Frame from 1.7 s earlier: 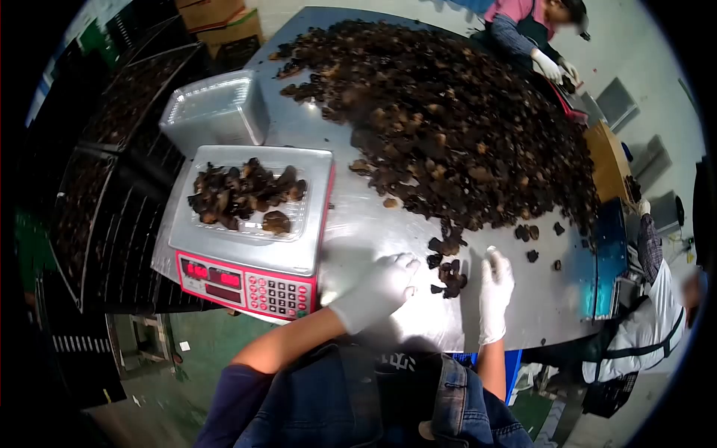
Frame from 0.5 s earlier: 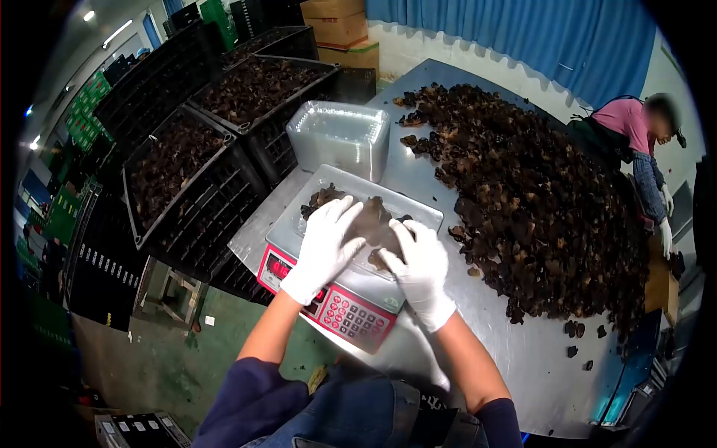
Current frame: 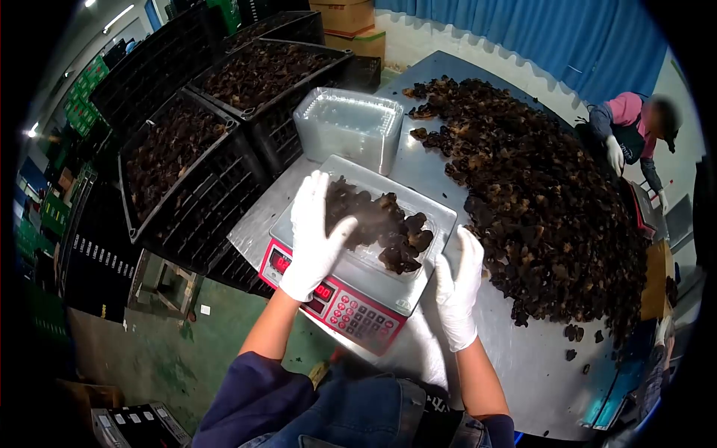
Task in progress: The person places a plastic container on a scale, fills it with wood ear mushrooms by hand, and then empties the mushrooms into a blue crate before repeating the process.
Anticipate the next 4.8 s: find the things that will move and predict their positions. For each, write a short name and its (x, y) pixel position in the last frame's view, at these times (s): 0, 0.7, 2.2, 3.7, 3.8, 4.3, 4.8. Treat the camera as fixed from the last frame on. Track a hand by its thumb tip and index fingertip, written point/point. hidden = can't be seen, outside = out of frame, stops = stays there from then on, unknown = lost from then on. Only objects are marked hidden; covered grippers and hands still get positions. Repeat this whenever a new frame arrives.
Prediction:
clear plastic container: (375, 227) (389, 233) (568, 422) (581, 417) stops
clear plastic container: hidden hidden hidden hidden hidden (366, 165) (370, 225)
left hand: (352, 219)/(323, 175) (347, 188)/(337, 183) (577, 324)/(592, 303) (363, 131)/(368, 131) (362, 130)/(367, 130) (378, 194)/(400, 184) (461, 347)/(483, 327)
right hand: (437, 258)/(460, 232) (447, 239)/(440, 232) (569, 447)/outside (505, 311)/(522, 286) (516, 330)/(530, 308) (478, 317)/(480, 307) (511, 331)/(517, 328)

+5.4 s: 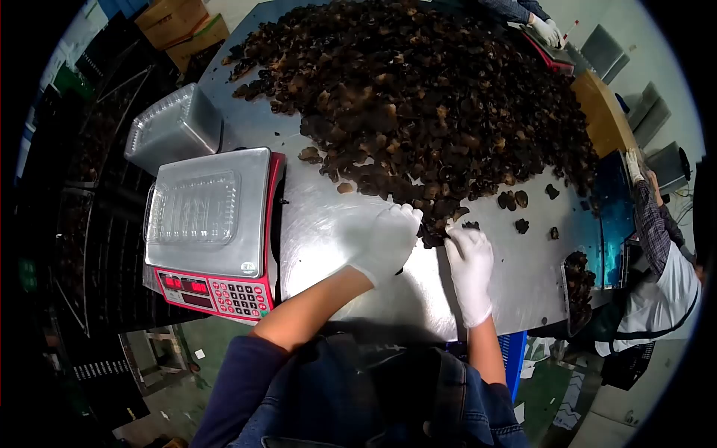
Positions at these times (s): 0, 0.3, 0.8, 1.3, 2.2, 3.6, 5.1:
large handful of wood ear mushrooms: hidden hidden hidden hidden (421, 239) (461, 256) (439, 250)
left hand: (413, 232)/(418, 221) (406, 233)/(409, 224) (389, 203)/(396, 189) (399, 260)/(402, 235) (403, 237)/(407, 227) (439, 265)/(452, 248) (422, 268)/(439, 234)
right hand: (445, 245)/(450, 235) (435, 239)/(442, 231) (482, 250)/(494, 232) (426, 190)/(440, 161) (433, 200)/(437, 192) (479, 227)/(480, 228) (432, 271)/(439, 252)

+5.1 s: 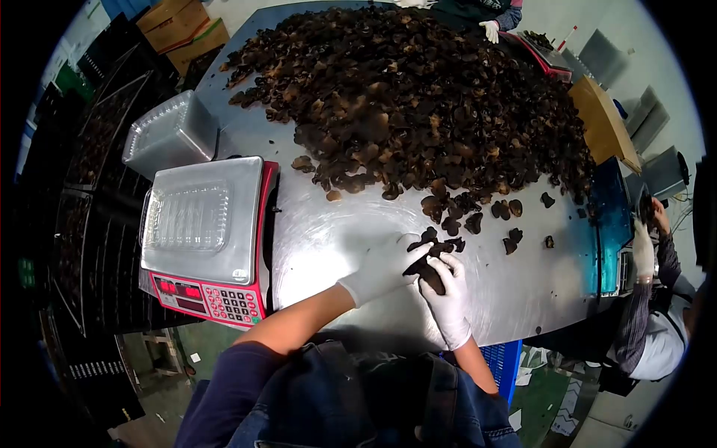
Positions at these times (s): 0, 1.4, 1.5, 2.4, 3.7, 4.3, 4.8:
large handful of wood ear mushrooms: (430, 260) (185, 216) (185, 216) (185, 216) hidden hidden hidden
left hand: (413, 277)/(430, 244) (166, 242)/(142, 188) (161, 239)/(138, 196) (426, 209)/(431, 201) (162, 221)/(156, 207) (153, 231)/(146, 224) (148, 220)/(152, 225)
right hand: (423, 280)/(430, 262) (300, 195)/(301, 183) (408, 206)/(417, 203) (450, 244)/(463, 220) (173, 211)/(170, 194) (369, 241)/(372, 211) (426, 290)/(445, 265)

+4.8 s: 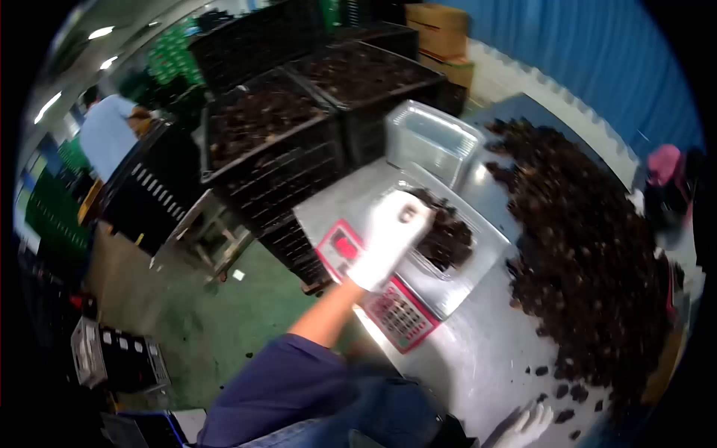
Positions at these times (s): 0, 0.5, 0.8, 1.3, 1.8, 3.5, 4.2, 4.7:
left hand: (427, 210)/(425, 216) (488, 384)/(501, 362) (487, 433)/(494, 421) (479, 438)/(485, 427) (484, 413)/(491, 405) (558, 381)/(560, 380) (409, 196)/(418, 188) (392, 161)/(405, 155)
right hand: (520, 408)/(542, 401) (484, 381)/(510, 366) (512, 350)/(533, 334) (538, 417)/(552, 417) (538, 429)/(556, 426) (551, 418)/(564, 411) (441, 224)/(445, 202) (504, 254)/(506, 243)

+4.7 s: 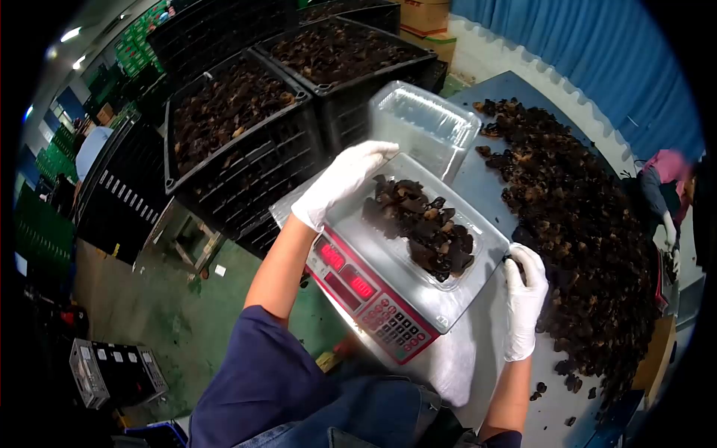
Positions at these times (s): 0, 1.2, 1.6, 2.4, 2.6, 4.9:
clear plastic container: (420, 230) (420, 230) (420, 230) (464, 279) (498, 314) outside
left hand: (382, 160)/(396, 151) (432, 212)/(434, 193) (502, 306)/(502, 294) (435, 228)/(432, 221) (464, 259)/(467, 247) (415, 126)/(414, 128)
right hand: (509, 264)/(511, 252) (517, 292)/(524, 276) (543, 336)/(544, 320) (519, 304)/(502, 285) (517, 351)/(536, 332) outside

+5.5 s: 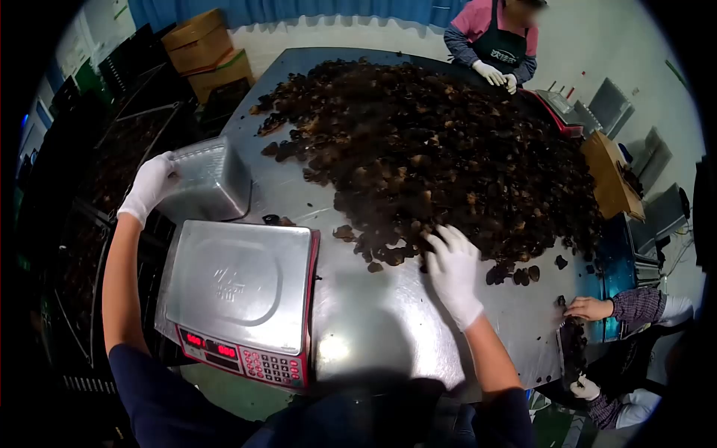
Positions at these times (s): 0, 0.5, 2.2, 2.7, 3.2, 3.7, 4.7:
clear plastic container: (193, 166) (237, 276) (239, 290) stops
left hand: (174, 179)/(175, 176) (217, 311)/(223, 299) unknown
right hand: (433, 254)/(432, 237) (421, 277)/(426, 257) (493, 332)/(496, 322) (426, 334)/(425, 325) (448, 254)/(450, 245) (460, 265)/(476, 238) (474, 332)/(482, 321)

